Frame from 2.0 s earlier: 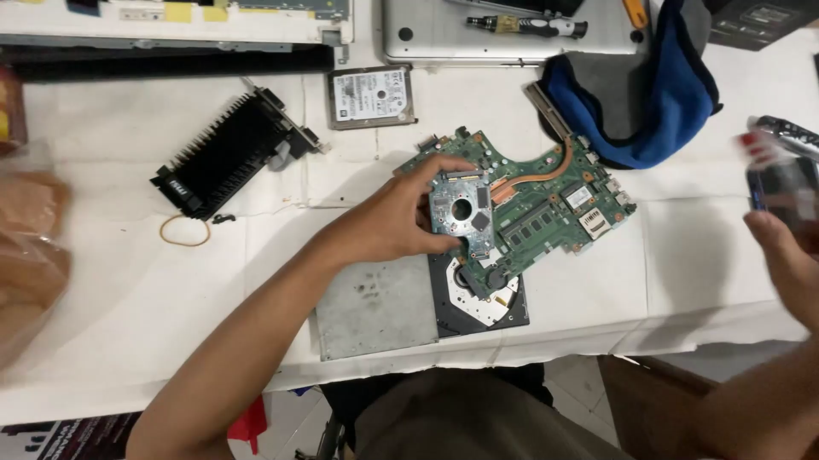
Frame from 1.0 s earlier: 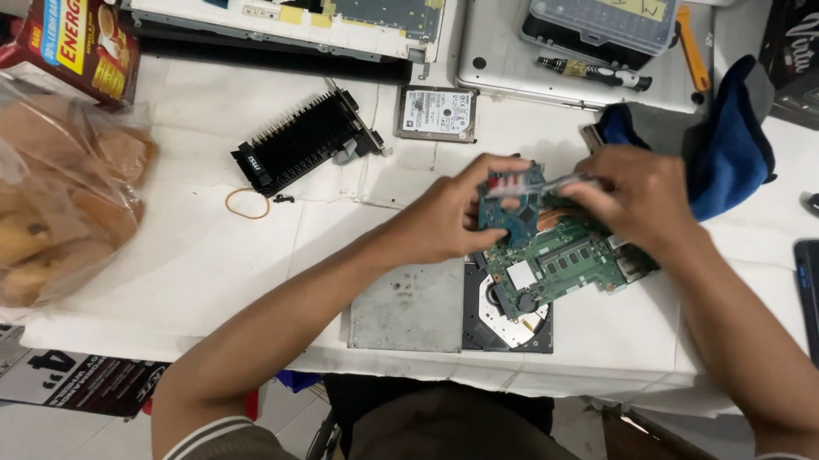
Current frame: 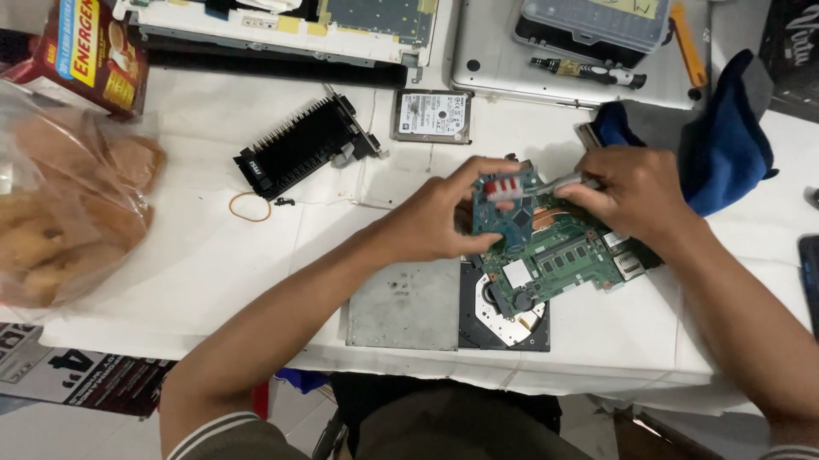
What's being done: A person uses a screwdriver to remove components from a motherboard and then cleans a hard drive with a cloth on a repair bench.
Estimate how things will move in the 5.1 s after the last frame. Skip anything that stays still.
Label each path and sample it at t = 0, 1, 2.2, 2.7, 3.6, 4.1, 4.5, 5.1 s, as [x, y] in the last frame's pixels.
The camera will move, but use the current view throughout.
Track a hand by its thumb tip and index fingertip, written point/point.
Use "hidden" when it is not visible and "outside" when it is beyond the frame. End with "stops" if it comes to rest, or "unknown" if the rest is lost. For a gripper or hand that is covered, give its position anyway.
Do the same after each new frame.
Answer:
small blue hard drive circuit board: [504, 207] [505, 206] [509, 206] [515, 207] [514, 226] [512, 234] [519, 229] [514, 210]
clear toothbrush with red and white bristles: [550, 187] [543, 184] [535, 194] [528, 196] [538, 201] [531, 209] [540, 207] [547, 208]
left hand: [495, 246]/[516, 173] [501, 247]/[514, 168] [504, 242]/[518, 169] [509, 247]/[523, 171] [501, 255]/[525, 188] [499, 265]/[526, 196] [505, 264]/[535, 190] [504, 242]/[525, 169]
right hand: [557, 191]/[591, 188] [556, 193]/[589, 187] [545, 200]/[592, 194] [541, 203]/[582, 195] [549, 204]/[583, 201] [546, 212]/[579, 202] [548, 211]/[583, 191] [554, 217]/[594, 196]

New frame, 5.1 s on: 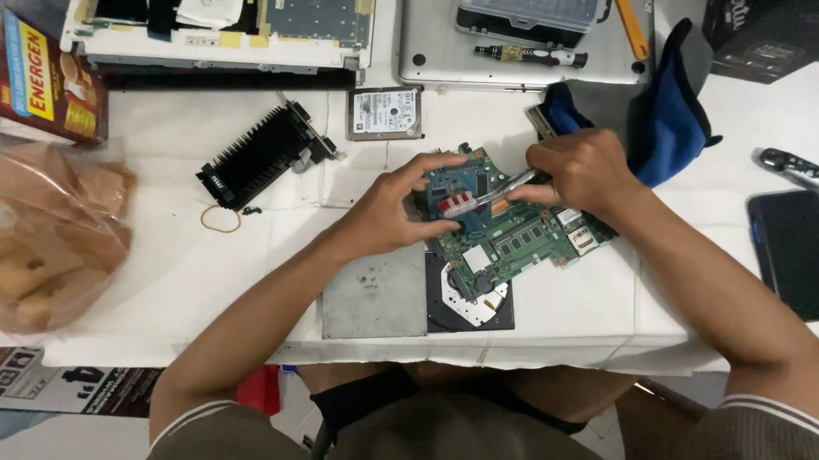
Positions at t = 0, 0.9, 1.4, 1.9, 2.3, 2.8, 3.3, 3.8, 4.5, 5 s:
small blue hard drive circuit board: [459, 198] [460, 187] [456, 198] [462, 199] [463, 203] [464, 237] [466, 238] [465, 239] [457, 225] [452, 228]
clear toothbrush with red and white bristles: [502, 190] [519, 162] [502, 167] [507, 163] [520, 164] [529, 194] [513, 201] [512, 201] [497, 224] [493, 243]
left hand: [455, 229]/[464, 159] [453, 215]/[463, 147] [449, 229]/[460, 162] [452, 230]/[464, 166] [454, 235]/[463, 163] [448, 262]/[472, 191] [445, 264]/[476, 198] [439, 272]/[474, 196] [445, 257]/[470, 192] [443, 257]/[461, 198]
right hand: [507, 199]/[547, 174] [527, 163]/[554, 140] [524, 144]/[541, 151] [525, 138]/[539, 151] [553, 125]/[556, 138] [550, 138]/[562, 152] [526, 162]/[550, 172] [526, 165]/[544, 169] [504, 188]/[532, 192] [499, 194]/[526, 202]

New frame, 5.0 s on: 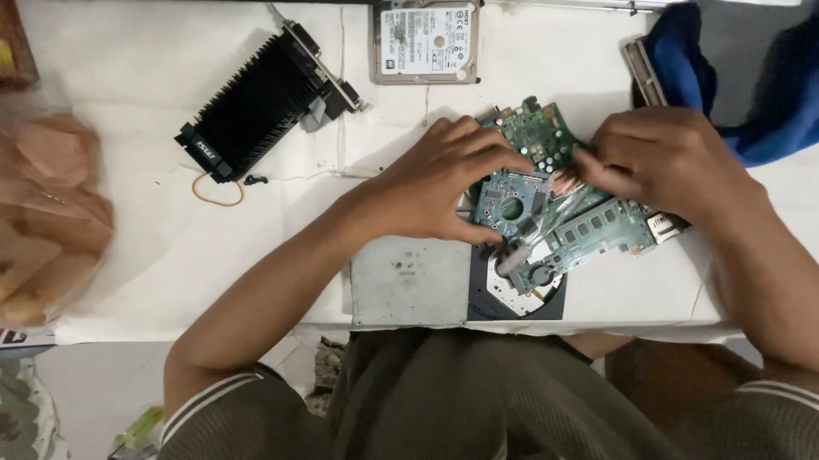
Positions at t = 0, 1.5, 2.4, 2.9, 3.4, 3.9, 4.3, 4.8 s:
small blue hard drive circuit board: [512, 211] [512, 213] [509, 227] stops
clear toothbrush with red and white bristles: [555, 221] [600, 166] [588, 162] [572, 169] [569, 180] [592, 171] [612, 165] [571, 174]
left hand: [497, 245]/[527, 173] [496, 248]/[520, 176] [495, 261]/[513, 186] [499, 264]/[502, 184] stops
right hand: [573, 160]/[605, 170] [635, 92]/[669, 117] [628, 102]/[669, 128] [601, 141]/[651, 154] [601, 143]/[624, 154] [626, 132]/[646, 138] [648, 120]/[664, 122] [599, 147]/[614, 132]

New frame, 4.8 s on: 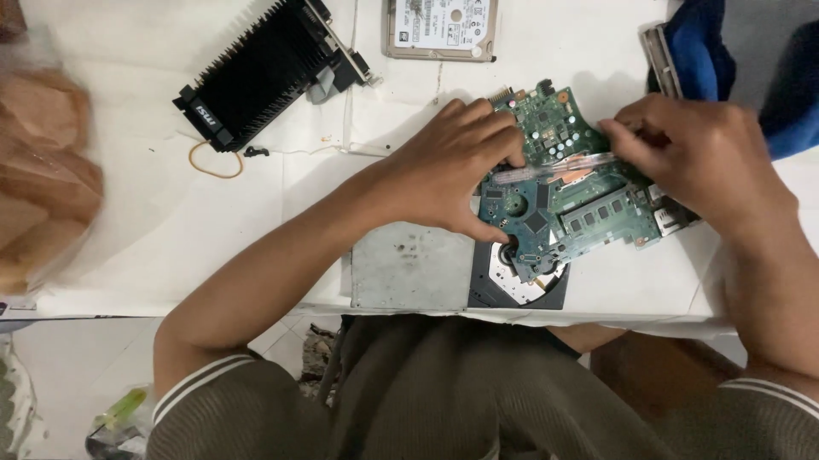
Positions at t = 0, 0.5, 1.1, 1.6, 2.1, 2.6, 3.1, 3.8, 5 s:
clear toothbrush with red and white bristles: [577, 164] [619, 148] [616, 131] [617, 149] [575, 160] [603, 148] [580, 157] [597, 147] [564, 168]
right hand: [607, 137]/[623, 123] [655, 96]/[682, 98] [659, 86]/[684, 96] [654, 102]/[683, 116] [609, 127]/[628, 128] [644, 106]/[670, 110] [613, 122]/[634, 127] [638, 100]/[660, 99] [596, 137]/[617, 130]

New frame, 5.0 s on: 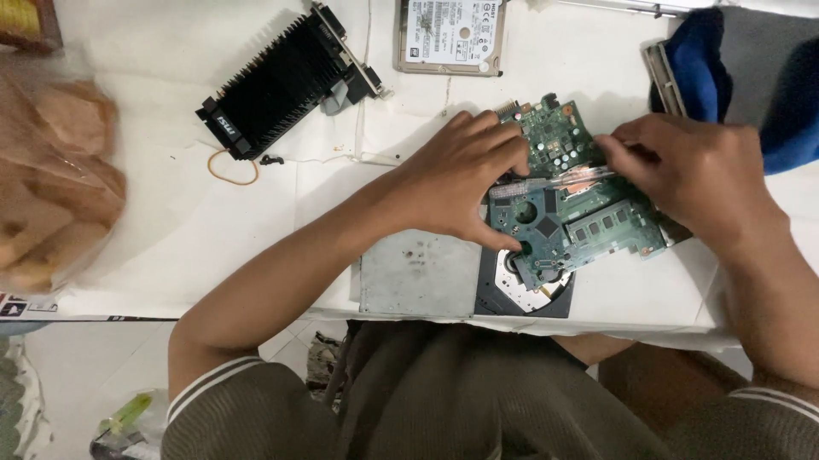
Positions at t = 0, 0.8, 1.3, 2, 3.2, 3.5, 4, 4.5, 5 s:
clear toothbrush with red and white bristles: [571, 178] [598, 163] [577, 171] [571, 172] [592, 161] [579, 171] [616, 154] [594, 164] [597, 161]
right hand: [602, 147]/[623, 141] [634, 118]/[649, 117] [610, 137]/[628, 136] [599, 142]/[619, 138] [627, 121]/[640, 117] [609, 137]/[627, 133] [655, 110]/[682, 101] [627, 120]/[646, 120] [634, 125]/[651, 116]

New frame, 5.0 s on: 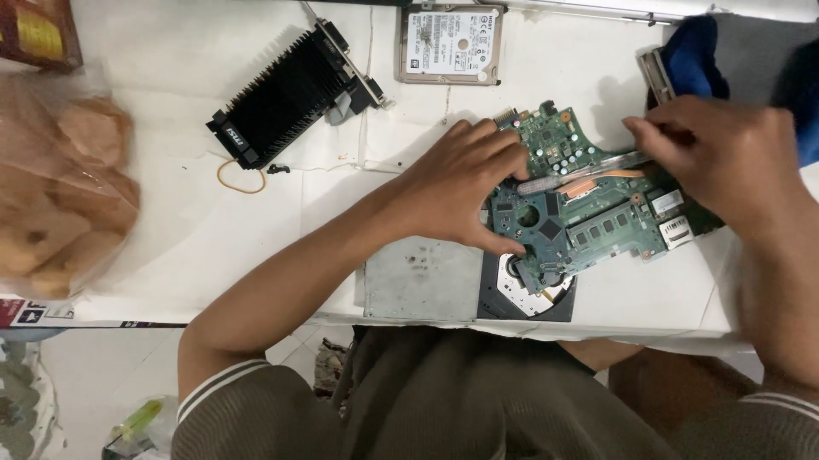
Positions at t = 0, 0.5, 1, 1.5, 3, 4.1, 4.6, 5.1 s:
right hand: [634, 132]/[650, 123] [646, 121]/[666, 115] [624, 138]/[642, 127] [633, 134]/[651, 126] [632, 129]/[652, 125] stops

